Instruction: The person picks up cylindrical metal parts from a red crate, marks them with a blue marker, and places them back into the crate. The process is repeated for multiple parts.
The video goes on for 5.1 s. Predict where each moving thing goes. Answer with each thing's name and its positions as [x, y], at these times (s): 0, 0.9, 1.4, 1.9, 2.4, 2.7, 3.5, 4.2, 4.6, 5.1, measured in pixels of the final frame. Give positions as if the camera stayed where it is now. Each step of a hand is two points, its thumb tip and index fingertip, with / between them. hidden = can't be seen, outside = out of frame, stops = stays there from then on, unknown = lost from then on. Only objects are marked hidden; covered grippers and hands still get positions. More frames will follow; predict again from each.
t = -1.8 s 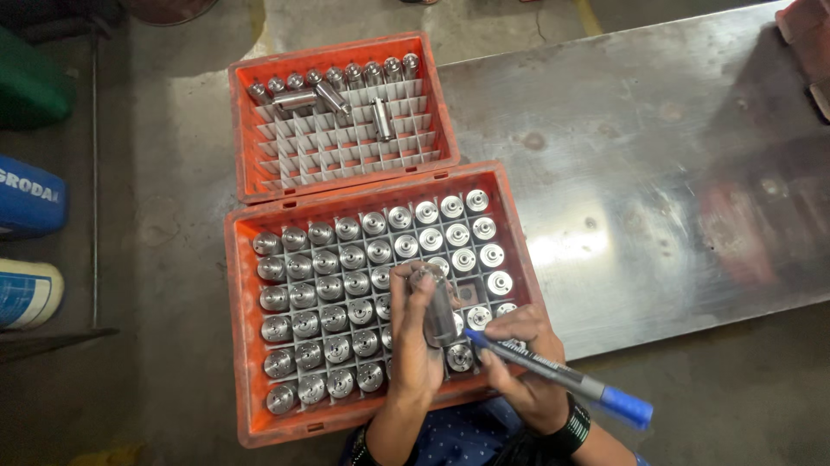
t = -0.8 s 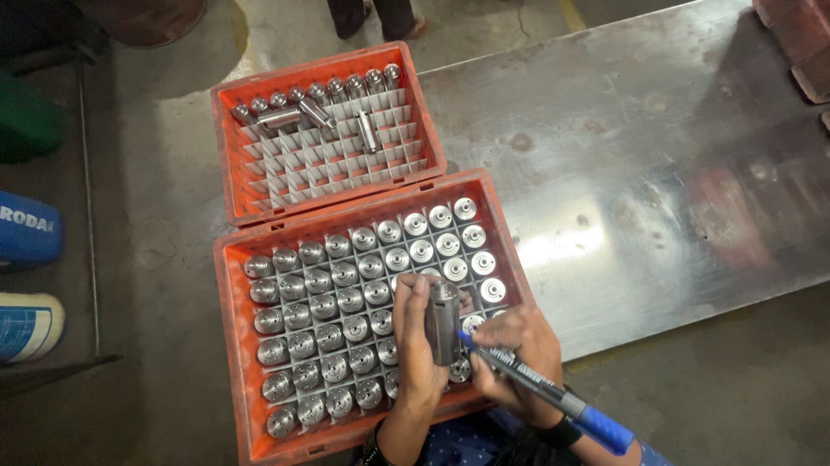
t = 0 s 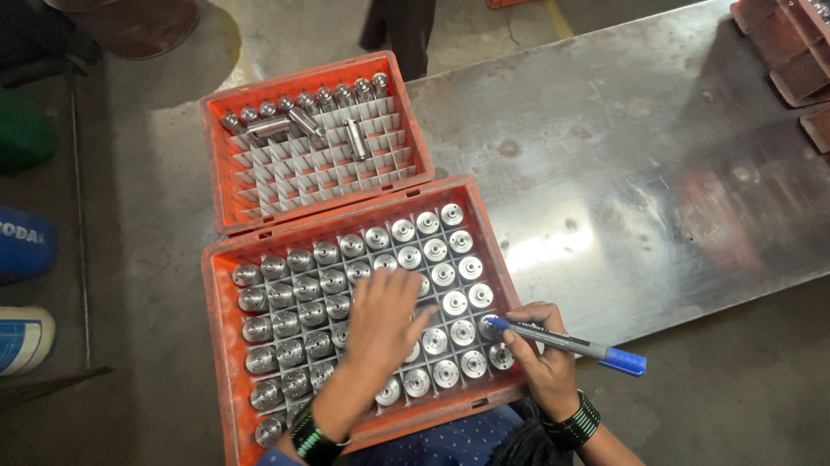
blue marker: [567, 343] [571, 336] [540, 391] [537, 406] [527, 396] [560, 356] [561, 339] [565, 336] [524, 392] [529, 373]
cylindrical metal part: hidden [378, 318] [419, 332] [428, 336] [430, 335] [432, 314] stops
cylindrical metal part: [370, 327] [370, 327] [370, 327] [370, 327] [370, 327] [370, 327] [341, 326] [310, 325] [397, 334] [410, 337]
left hand: [433, 313]/[418, 287] [347, 329]/[351, 285] [404, 306]/[418, 293] [407, 303]/[431, 296] [410, 295]/[426, 295] [446, 332]/[434, 301] [397, 335]/[383, 297] [291, 298]/[322, 274] [375, 306]/[400, 293] [385, 294]/[411, 288]
right hand: [509, 332]/[515, 320] [514, 327]/[520, 315] [473, 371]/[479, 354] [464, 362]/[471, 349] [465, 360]/[472, 348] [498, 341]/[503, 329] [503, 332]/[509, 318] [507, 331]/[513, 317] [453, 366]/[458, 349] [454, 344]/[463, 328]

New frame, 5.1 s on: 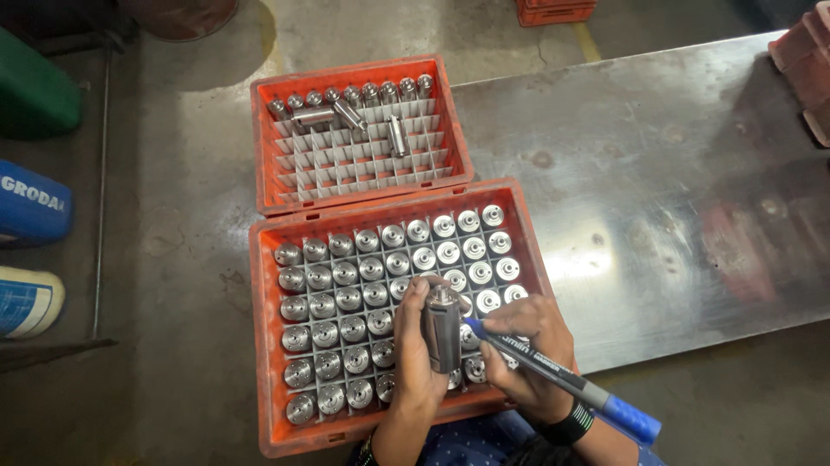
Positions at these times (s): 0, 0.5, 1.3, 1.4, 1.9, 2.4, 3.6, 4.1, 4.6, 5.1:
blue marker: [562, 377] [580, 384] [564, 415] [591, 398] [584, 355] [583, 360] [561, 352] [570, 366] [556, 409] [553, 381]
cylindrical metal part: [442, 331] [444, 328] [444, 332] [441, 327] [452, 312] [435, 312] stops
cylindrical metal part: [380, 322] [380, 322] [380, 322] [380, 322] [380, 322] hidden hidden [382, 346] [414, 346] [362, 160]
left hand: [419, 287]/[442, 285] [418, 282]/[440, 285] [421, 285]/[456, 287] [412, 280]/[454, 283] [440, 285]/[438, 278] [444, 310]/[441, 272] [393, 321]/[385, 290] [357, 311]/[388, 308] [388, 306]/[412, 309] [337, 109]/[364, 128]
right hand: [485, 343]/[498, 326] [500, 355]/[511, 340] [490, 375]/[503, 361] [509, 363]/[520, 350] [526, 345]/[533, 332] [522, 346]/[529, 333] [528, 329]/[542, 315] [536, 339]/[529, 311] [485, 385]/[493, 366] [501, 354]/[512, 337]

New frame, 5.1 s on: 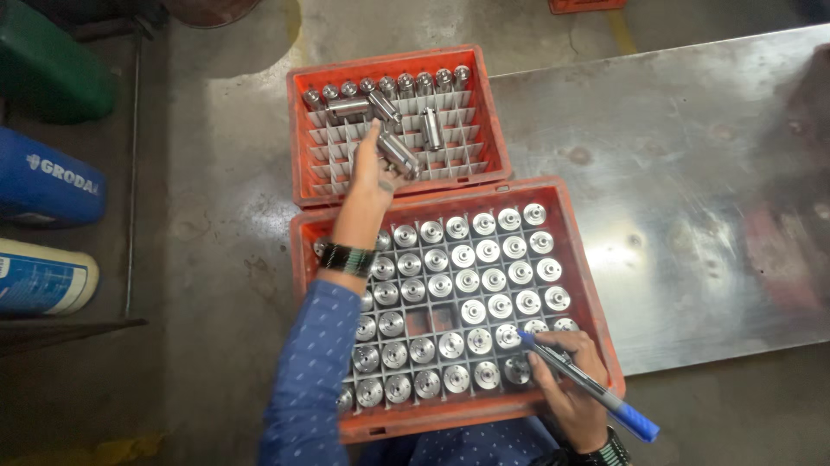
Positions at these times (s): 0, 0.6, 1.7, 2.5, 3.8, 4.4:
blue marker: [587, 384] [583, 383] [593, 373] [580, 403] [592, 378] [581, 382]
cylindrical metal part: hidden hidden [442, 317] [462, 353] [426, 333] [450, 317]
left hand: [374, 101]/[399, 120] [418, 331]/[400, 292] [411, 312]/[442, 284] [451, 319]/[455, 313] [412, 302]/[423, 297] [461, 330]/[456, 308]
right hand: [533, 354]/[546, 338] [527, 358]/[535, 341] [534, 355]/[541, 336] [504, 365]/[515, 352] [528, 357]/[539, 342] [524, 360]/[532, 343]

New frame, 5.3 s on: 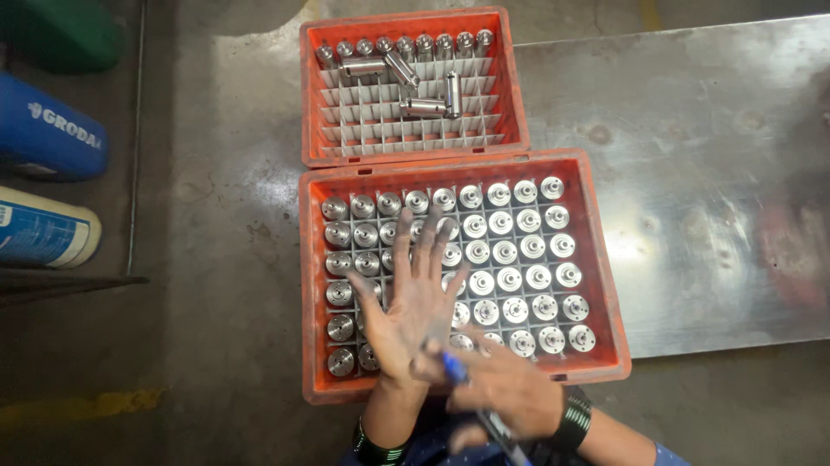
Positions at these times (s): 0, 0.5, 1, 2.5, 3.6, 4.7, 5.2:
blue marker: [488, 414] [534, 328] [568, 345] [582, 389] [563, 400] [579, 354] [583, 353]
cylindrical metal part: [368, 292] [368, 292] hidden [462, 326] [466, 329] [425, 286] [425, 286]
cylindrical metal part: [338, 294] [338, 294] [338, 294] [338, 294] [338, 294] [338, 294] [324, 284]
left hand: [346, 274]/[408, 209] [340, 301]/[357, 246] [375, 296]/[382, 261] [445, 297]/[452, 292] [442, 296]/[455, 296] [354, 306]/[334, 264] [325, 299]/[288, 262]
right hand: [459, 453]/[463, 406] [488, 319]/[509, 285] [528, 327]/[548, 307] [514, 364]/[525, 345] [504, 366]/[511, 347] [518, 343]/[524, 326] [519, 344]/[527, 327]

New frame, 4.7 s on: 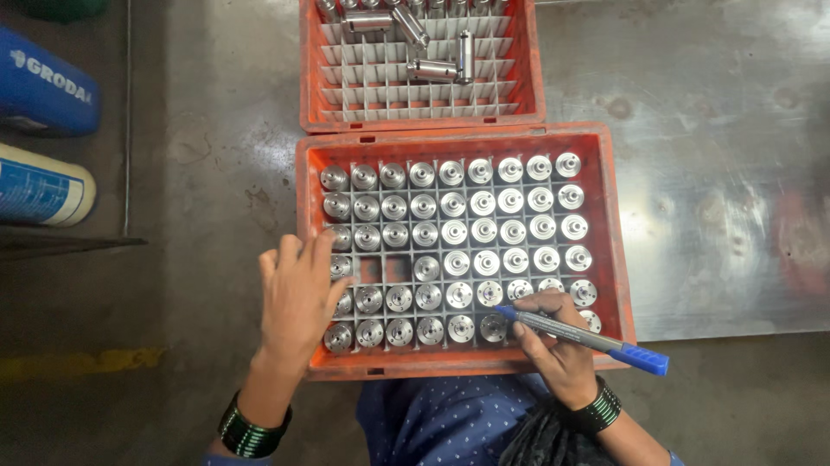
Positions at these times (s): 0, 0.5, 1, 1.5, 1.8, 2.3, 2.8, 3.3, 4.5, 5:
blue marker: [581, 338] [585, 337] [584, 357] [535, 386] [541, 364] [531, 388] [567, 359] [572, 354] [535, 374] [529, 373]
cylindrical metal part: [338, 267] [323, 258] [430, 307] [440, 320] [443, 314] [439, 313] [397, 270] stops
cylindrical metal part: [368, 299] [368, 299] [368, 299] [368, 299] [368, 299] [368, 299] hidden hidden [447, 314] [440, 313]
left hand: [353, 280]/[333, 236] [323, 274]/[285, 234] [405, 272]/[438, 276] [424, 282]/[454, 283] [420, 273]/[450, 274] [416, 270]/[443, 273] [407, 304]/[405, 273] [384, 314]/[377, 284] [446, 285]/[437, 281] [420, 276]/[437, 273]
right hand: [519, 323]/[526, 307] [520, 324]/[529, 308] [514, 340]/[523, 323] [475, 351]/[480, 335] [485, 338]/[492, 325] [479, 355]/[489, 343] [505, 329]/[517, 312] [508, 330]/[519, 311] [481, 335]/[488, 319] [474, 340]/[480, 328]

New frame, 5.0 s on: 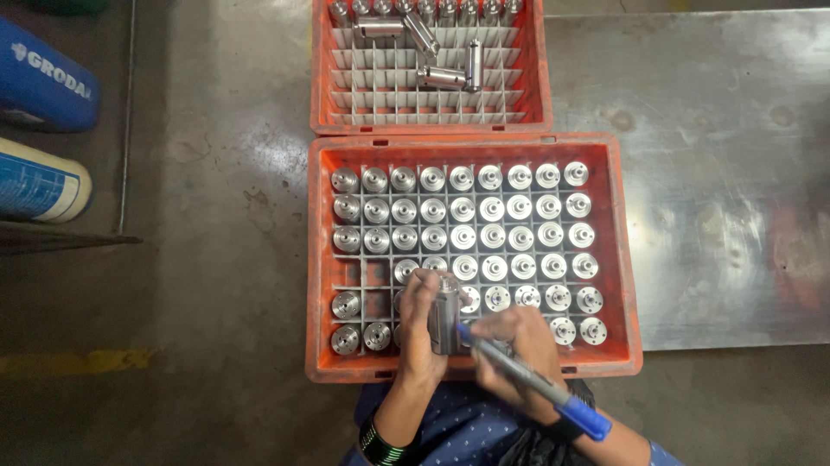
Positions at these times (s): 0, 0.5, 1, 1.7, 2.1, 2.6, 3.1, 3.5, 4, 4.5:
blue marker: [533, 379] [539, 382] [554, 363] [555, 359] [554, 354] [560, 357] [518, 380] [522, 387] [543, 369] [551, 354]
cylindrical metal part: [444, 317] [438, 312] [375, 276] [380, 269] stops
cylindrical metal part: [345, 304] [345, 304] hidden hidden [332, 270] [440, 301] [439, 308] [439, 310] [439, 311] [353, 270]
left hand: [425, 280]/[441, 278] [415, 275]/[435, 275] [386, 288]/[372, 262] [359, 312]/[362, 280] [316, 312]/[241, 240] [420, 271]/[426, 268] [437, 283]/[433, 272] [428, 275]/[436, 272] [429, 282]/[431, 275] [361, 302]/[372, 273]
right hand: [477, 345]/[484, 333] [480, 356]/[490, 338] [493, 344]/[503, 326] [494, 342]/[503, 322] [495, 339]/[501, 318] [499, 338]/[506, 318] [468, 347]/[474, 327] [467, 350]/[474, 337] [482, 344]/[489, 329] [492, 332]/[500, 316]

